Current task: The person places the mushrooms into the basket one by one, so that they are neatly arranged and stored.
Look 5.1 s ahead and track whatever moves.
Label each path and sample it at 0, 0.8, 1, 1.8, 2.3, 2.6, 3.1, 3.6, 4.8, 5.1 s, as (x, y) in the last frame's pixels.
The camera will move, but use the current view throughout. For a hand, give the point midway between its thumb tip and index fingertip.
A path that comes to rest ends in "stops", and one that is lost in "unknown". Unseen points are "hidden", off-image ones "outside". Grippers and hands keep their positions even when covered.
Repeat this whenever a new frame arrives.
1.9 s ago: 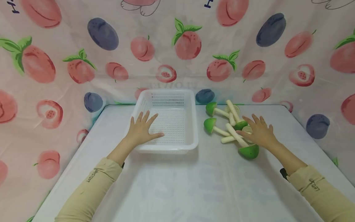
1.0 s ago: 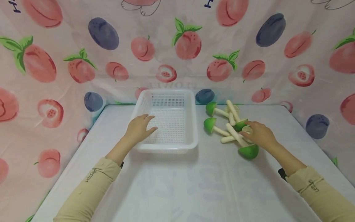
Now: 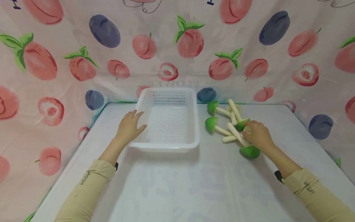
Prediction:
green-capped toy mushroom: (244, 142) (244, 142) (244, 142) (244, 142) (245, 144) (246, 143) (222, 125) (218, 111) (194, 105) (199, 107)
right hand: (243, 130) (238, 131) (237, 130) (234, 132) (235, 133) (233, 133) (221, 125) (214, 107) (205, 94) (214, 106)

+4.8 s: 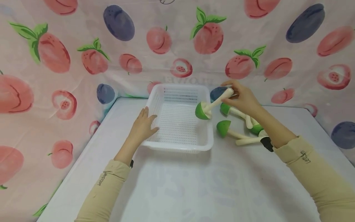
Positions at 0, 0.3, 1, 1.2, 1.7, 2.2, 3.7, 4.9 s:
green-capped toy mushroom: (210, 106) (215, 108) (207, 102) (201, 102) (185, 99) (176, 89) (172, 102) (175, 105)
right hand: (223, 95) (232, 107) (224, 106) (218, 104) (202, 99) (191, 90) (185, 105) (185, 109)

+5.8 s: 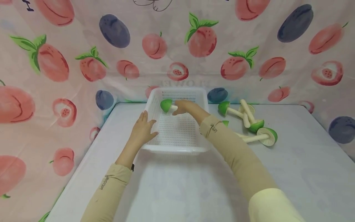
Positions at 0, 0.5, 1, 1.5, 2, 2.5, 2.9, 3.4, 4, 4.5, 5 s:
right hand: (173, 108) (177, 104) (188, 108) (208, 117) (234, 127) (256, 131) (269, 131) (271, 134) (269, 136) (267, 137) (269, 132)

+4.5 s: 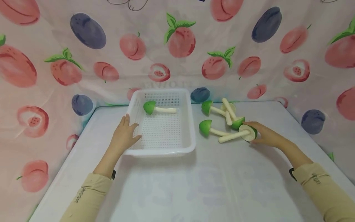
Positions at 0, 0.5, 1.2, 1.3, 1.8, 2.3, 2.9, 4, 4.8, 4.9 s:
green-capped toy mushroom: (241, 134) (241, 134) (243, 137) (243, 136) (236, 133) (229, 126) (214, 117) (182, 109) (170, 108) (169, 108)
right hand: (248, 134) (249, 128) (249, 133) (250, 133) (244, 129) (238, 123) (223, 114) (189, 104) (174, 103) (172, 102)

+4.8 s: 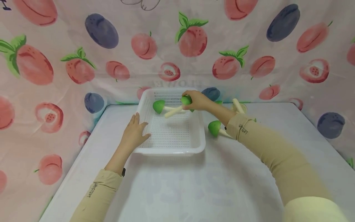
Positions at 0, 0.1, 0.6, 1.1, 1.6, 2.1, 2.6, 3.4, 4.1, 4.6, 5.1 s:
green-capped toy mushroom: (181, 108) (180, 108) (174, 104) (172, 106) (170, 108) (172, 108) (174, 117) (174, 114) (173, 111) stops
right hand: (184, 102) (182, 102) (177, 98) (176, 100) (175, 101) (179, 99) (178, 107) (180, 109) (182, 105) (180, 105) (181, 103)

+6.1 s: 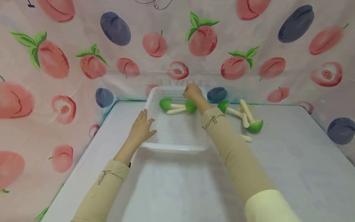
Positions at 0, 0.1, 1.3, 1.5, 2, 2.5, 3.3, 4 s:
right hand: (186, 94) (187, 93) (202, 94) (206, 95) (217, 99) (226, 109) (234, 122) (231, 129)

